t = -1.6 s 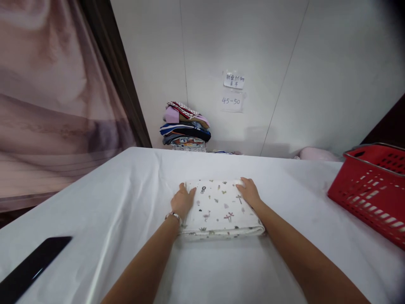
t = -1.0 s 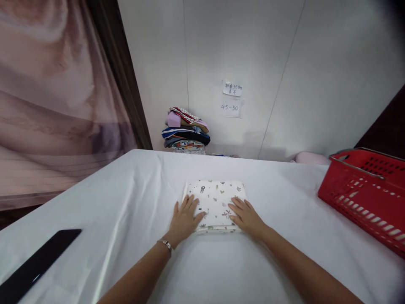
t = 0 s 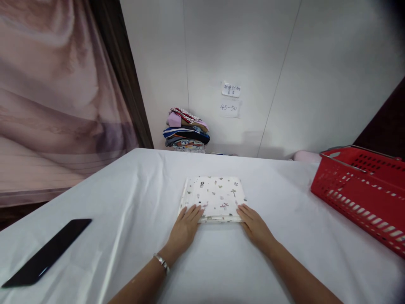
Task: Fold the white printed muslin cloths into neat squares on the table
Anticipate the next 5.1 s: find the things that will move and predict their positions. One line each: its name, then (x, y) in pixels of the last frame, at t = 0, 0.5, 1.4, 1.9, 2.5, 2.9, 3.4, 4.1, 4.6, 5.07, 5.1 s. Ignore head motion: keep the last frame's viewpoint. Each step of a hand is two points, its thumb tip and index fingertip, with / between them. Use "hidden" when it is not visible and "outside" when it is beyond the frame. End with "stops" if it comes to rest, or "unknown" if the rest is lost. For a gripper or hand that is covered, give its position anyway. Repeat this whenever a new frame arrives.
left hand: (198, 222)/(205, 211) (190, 224)/(194, 217) (206, 214)/(208, 217) (227, 214)/(229, 216) (229, 214)/(233, 215) (228, 217)/(231, 220) (228, 216)/(230, 221) (226, 218)/(228, 219) (218, 218)/(220, 220) (209, 218)/(210, 221) (207, 218)/(208, 221)
right hand: (243, 223)/(235, 211) (253, 212)/(250, 207) (238, 213)/(233, 214) (242, 212)/(236, 214) (238, 216)/(232, 213) (240, 215)/(235, 217) (241, 216)/(236, 217) (243, 218)/(236, 215) (246, 217)/(238, 214) (251, 221)/(240, 218) (251, 221)/(240, 218)

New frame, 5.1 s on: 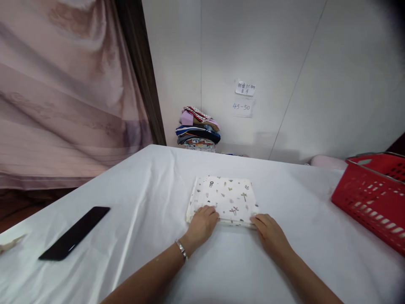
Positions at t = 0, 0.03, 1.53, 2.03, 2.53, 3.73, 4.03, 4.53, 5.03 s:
white printed muslin cloth: (223, 199) (223, 199) (228, 205) (228, 205) (228, 204) (228, 205) (228, 204) (225, 204) (230, 213)
left hand: (218, 218)/(218, 221) (216, 218)/(216, 221) (200, 215)/(195, 204) (203, 215)/(205, 208) (199, 189)/(196, 190) (201, 191)/(194, 186) (205, 218)/(206, 207) (195, 229)/(214, 219) (191, 233)/(212, 216)
right hand: (261, 226)/(250, 221) (261, 226)/(250, 221) (261, 210)/(261, 198) (237, 233)/(231, 216) (237, 239)/(228, 223) (234, 245)/(221, 229) (254, 233)/(241, 219) (266, 223)/(249, 215) (284, 231)/(261, 215)

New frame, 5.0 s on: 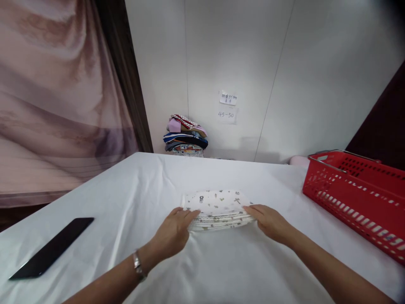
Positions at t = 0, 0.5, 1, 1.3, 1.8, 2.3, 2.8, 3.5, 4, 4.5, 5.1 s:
white printed muslin cloth: (216, 209) (225, 225) (222, 224) (222, 224) (221, 224) (222, 224) (223, 224) (221, 222) stops
left hand: (180, 229)/(200, 212) (192, 192)/(195, 184) (198, 194)/(197, 189) (200, 194)/(200, 189) (201, 191)/(200, 194) (204, 192)/(202, 194) (205, 191)/(203, 194) (203, 207)/(201, 197) (193, 210)/(188, 216) (192, 209)/(187, 214) (191, 205)/(187, 203)
right hand: (262, 219)/(243, 207) (252, 186)/(248, 173) (243, 195)/(242, 190) (243, 196)/(242, 189) (242, 193)/(241, 195) (234, 195)/(233, 196) (219, 206)/(216, 194) (217, 212)/(216, 200) (241, 217)/(241, 208) (242, 217)/(242, 208) (248, 213)/(249, 202)

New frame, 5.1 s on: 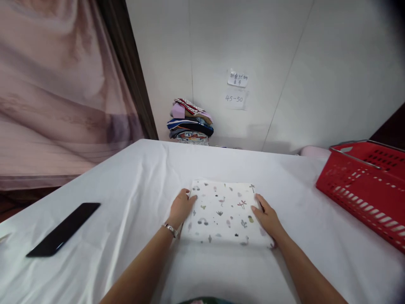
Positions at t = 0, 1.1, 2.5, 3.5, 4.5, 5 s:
white printed muslin cloth: (225, 213) (232, 211) (235, 199) (225, 194) (225, 191) (225, 191)
left hand: (194, 196)/(190, 193) (212, 196)/(211, 186) (192, 191)/(192, 177) (205, 177)/(197, 169) (219, 208)/(221, 208) (224, 209)/(230, 205)
right hand: (253, 206)/(256, 195) (212, 256)/(210, 223) (293, 198)/(287, 179) (247, 181)/(250, 171) (258, 207)/(252, 208) (263, 209)/(258, 203)

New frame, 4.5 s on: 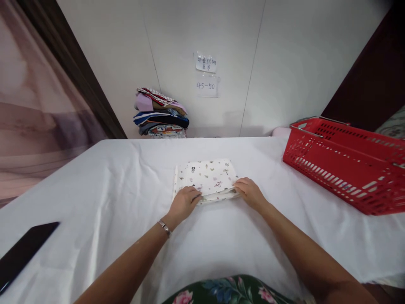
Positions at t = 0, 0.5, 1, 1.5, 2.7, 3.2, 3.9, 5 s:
left hand: (200, 196)/(203, 196) (206, 196)/(211, 192) (230, 187)/(235, 188) (235, 185)/(235, 186) (238, 187)/(237, 189) (238, 186)/(238, 186) (231, 191)/(234, 189) (179, 202)/(188, 195)
right hand: (236, 188)/(231, 190) (241, 189)/(237, 184) (245, 192)/(242, 187) (242, 188)/(240, 186) (244, 188)/(241, 188) (242, 190)/(239, 188) (243, 191)/(241, 190) (240, 193)/(239, 190)

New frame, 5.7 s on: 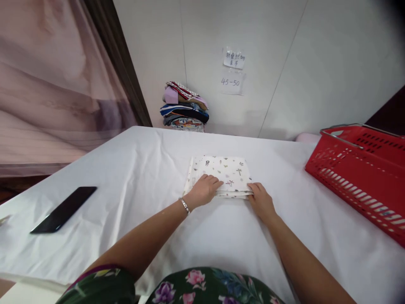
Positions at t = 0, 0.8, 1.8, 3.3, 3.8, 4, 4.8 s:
white printed muslin cloth: (219, 175) (218, 176) (219, 177) (219, 178) (219, 177) (220, 178) (221, 190)
left hand: (214, 189)/(223, 186) (231, 191)/(232, 195) (221, 192)/(224, 193) (190, 187)/(188, 186) (189, 190)/(188, 190) (189, 189)/(188, 182) (190, 182)/(185, 178)
right hand: (252, 194)/(247, 185) (252, 195)/(247, 185) (251, 195)/(246, 190) (253, 193)/(252, 187) (254, 194)/(252, 188) (257, 187)/(254, 182) (249, 189)/(257, 180)

